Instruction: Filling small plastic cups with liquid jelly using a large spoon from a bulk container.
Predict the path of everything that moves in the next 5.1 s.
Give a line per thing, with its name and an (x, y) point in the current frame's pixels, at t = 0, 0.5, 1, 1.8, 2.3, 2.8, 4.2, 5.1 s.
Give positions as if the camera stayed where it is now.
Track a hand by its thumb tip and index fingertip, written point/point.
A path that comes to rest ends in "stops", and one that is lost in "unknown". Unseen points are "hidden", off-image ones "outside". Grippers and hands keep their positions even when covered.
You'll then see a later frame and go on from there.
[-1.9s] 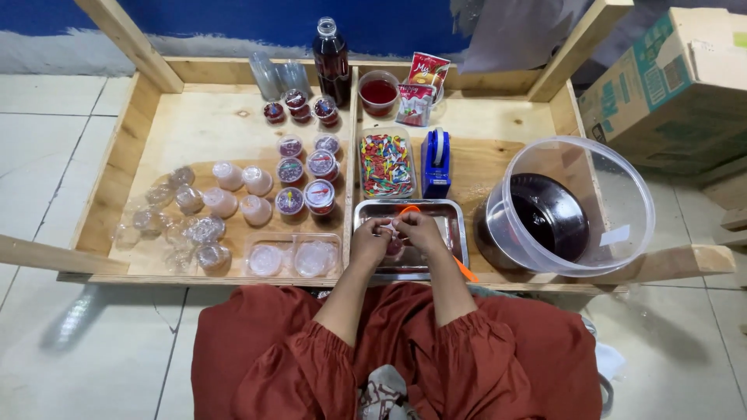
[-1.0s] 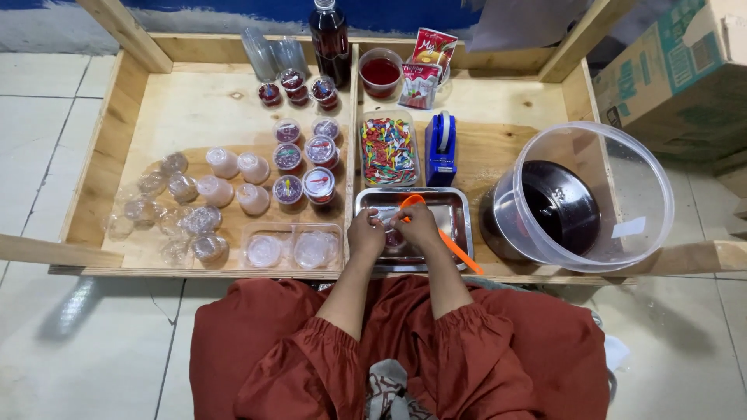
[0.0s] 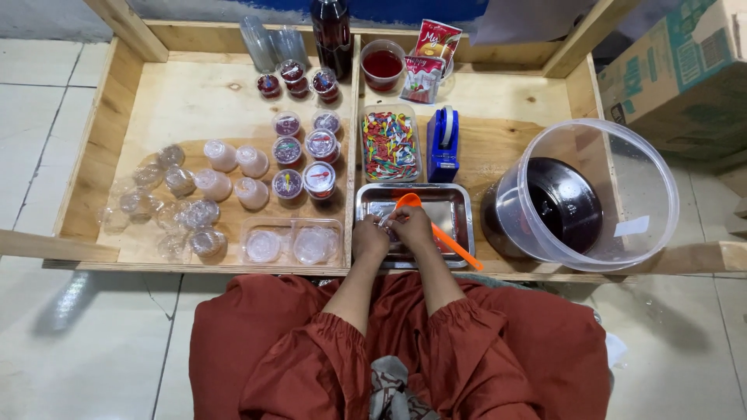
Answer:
small plastic cup of dark red jelly: (393, 237) (394, 230) (395, 229) (337, 104) (320, 98) (329, 110) stops
round clear plastic lid: (388, 218) (395, 219) (400, 221) (344, 102) (322, 95) (328, 104) stops
small clear plastic cup: hidden hidden hidden hidden hidden hidden (242, 106) (370, 199)
large orange plastic spoon: (441, 233) (441, 233) (441, 233) (441, 233) (441, 233) (441, 233) (441, 233) (433, 211)
left hand: (383, 229)/(381, 224) (384, 222)/(379, 220) (382, 220)/(383, 219) (312, 94)/(321, 96) (290, 82)/(296, 90) (251, 74)/(259, 81) (234, 90)/(227, 98) (394, 196)/(371, 186)
right hand: (387, 226)/(389, 219) (394, 226)/(402, 214) (404, 225)/(405, 215) (348, 96)/(349, 87) (331, 95)/(331, 88) (318, 79)/(316, 67) (258, 134)/(231, 112) (457, 232)/(456, 223)

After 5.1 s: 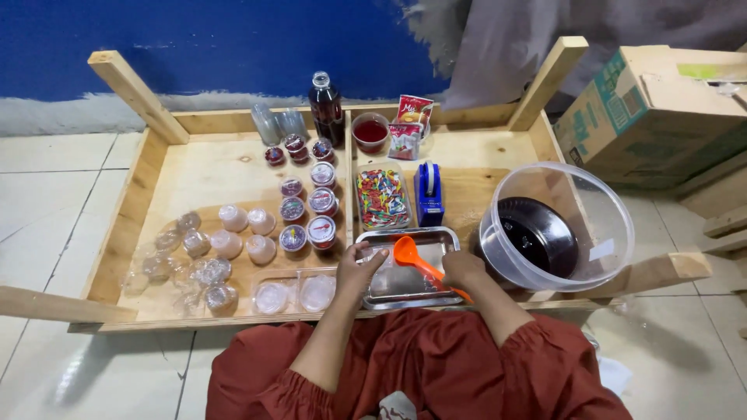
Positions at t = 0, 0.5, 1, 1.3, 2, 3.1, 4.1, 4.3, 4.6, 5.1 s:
large orange plastic spoon: (428, 268) (427, 266) (457, 229) (563, 204) (549, 217) (552, 215) (535, 256) (524, 240) (549, 215) (568, 232)
right hand: (450, 283)/(448, 275) (449, 276)/(448, 271) (473, 228)/(477, 221) (612, 208)/(605, 211) (560, 224)/(564, 225) (566, 222)/(565, 211) (540, 250)/(540, 252) (540, 248)/(536, 248) (554, 244)/(551, 240) (573, 235)/(573, 229)

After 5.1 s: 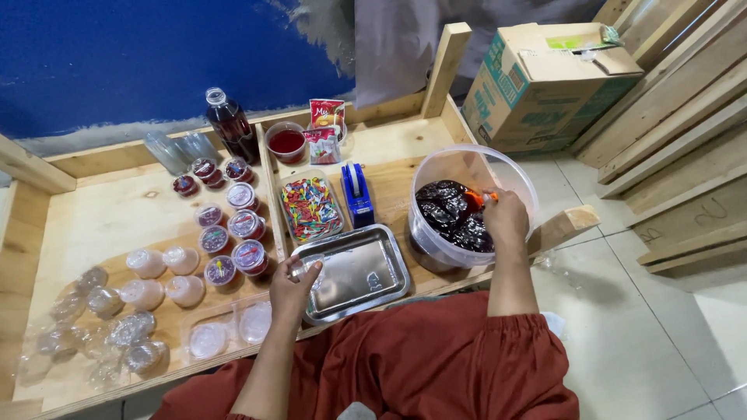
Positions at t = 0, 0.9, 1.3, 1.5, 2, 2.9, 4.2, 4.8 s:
large orange plastic spoon: (480, 198) (449, 194) (481, 189) (479, 201) (448, 222) (471, 188) (415, 204) (330, 243)
left hand: (322, 265)/(298, 259) (322, 267)/(299, 261) (322, 267)/(299, 261) (322, 267)/(299, 260) (322, 268)/(299, 260) (321, 267)/(298, 260) (325, 273)/(292, 248) (323, 269)/(288, 245)
right hand: (484, 200)/(484, 195) (466, 193)/(459, 187) (489, 191)/(485, 184) (479, 203)/(477, 200) (449, 219)/(446, 222) (487, 185)/(482, 182) (464, 191)/(453, 195) (356, 250)/(349, 246)

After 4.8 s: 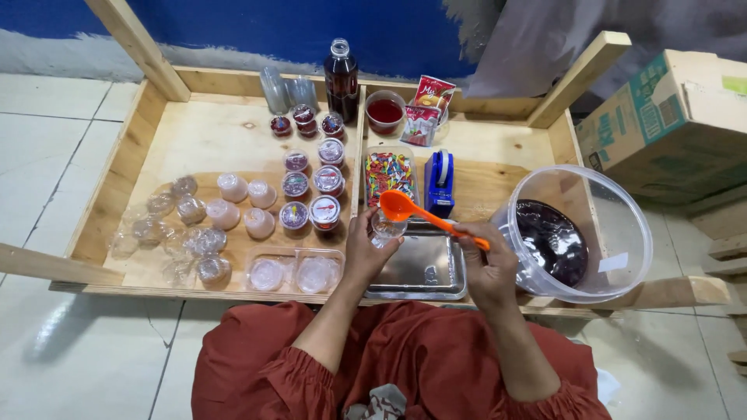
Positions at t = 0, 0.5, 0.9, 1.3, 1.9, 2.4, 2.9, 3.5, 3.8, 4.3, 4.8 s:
large orange plastic spoon: (434, 219) (633, 212) (591, 224) (602, 227) (517, 212) (463, 220) (618, 225) (603, 230) (619, 224) (472, 222) (486, 219)
right hand: (459, 234)/(453, 229) (701, 237)/(690, 231) (618, 224)/(620, 225) (646, 231)/(643, 229) (580, 215)/(568, 217) (497, 229)/(489, 222) (665, 234)/(662, 232) (648, 233)/(647, 232) (692, 245)/(680, 241) (520, 227)/(512, 223) (536, 226)/(528, 222)

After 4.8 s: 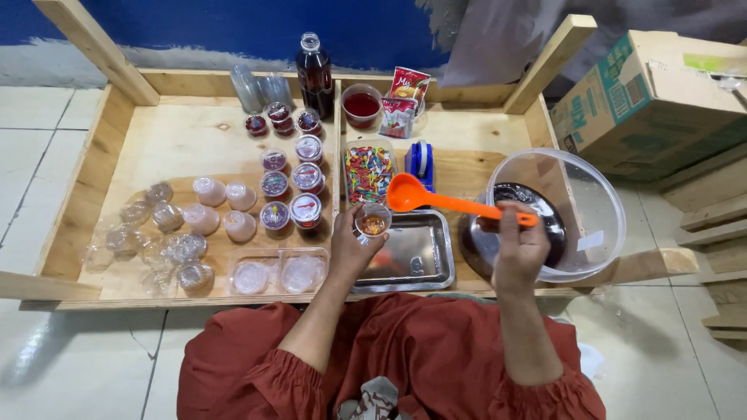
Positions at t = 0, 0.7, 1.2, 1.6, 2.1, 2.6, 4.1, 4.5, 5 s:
large orange plastic spoon: (461, 205) (561, 213) (586, 214) (527, 205) (419, 219) (595, 195) (456, 213) (444, 216) (589, 205)
right hand: (510, 209)/(502, 205) (590, 213)/(589, 212) (646, 218)/(639, 218) (592, 209)/(584, 211) (442, 235)/(438, 232) (664, 224)/(650, 218) (502, 221)/(487, 221) (481, 226)/(468, 223) (631, 215)/(626, 211)

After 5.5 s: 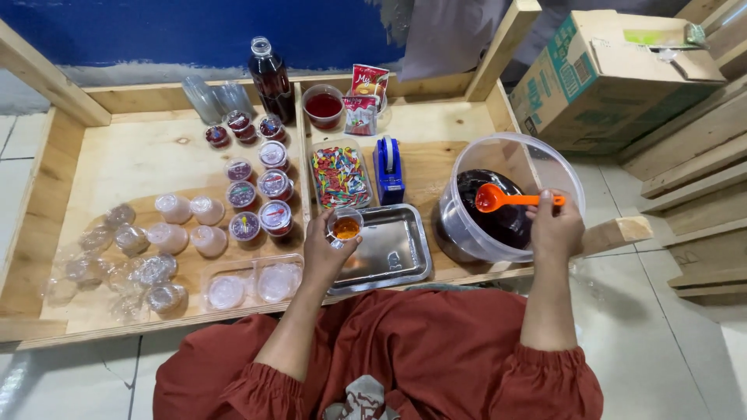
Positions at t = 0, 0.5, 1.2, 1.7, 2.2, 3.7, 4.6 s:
large orange plastic spoon: (519, 201) (534, 187) (388, 218) (544, 176) (513, 198) (380, 224) (516, 199)
right hand: (549, 193)/(544, 192) (596, 197)/(582, 195) (411, 231)/(407, 230) (600, 194)/(590, 192) (535, 193)/(532, 192) (402, 239)/(396, 237) (540, 193)/(538, 192)

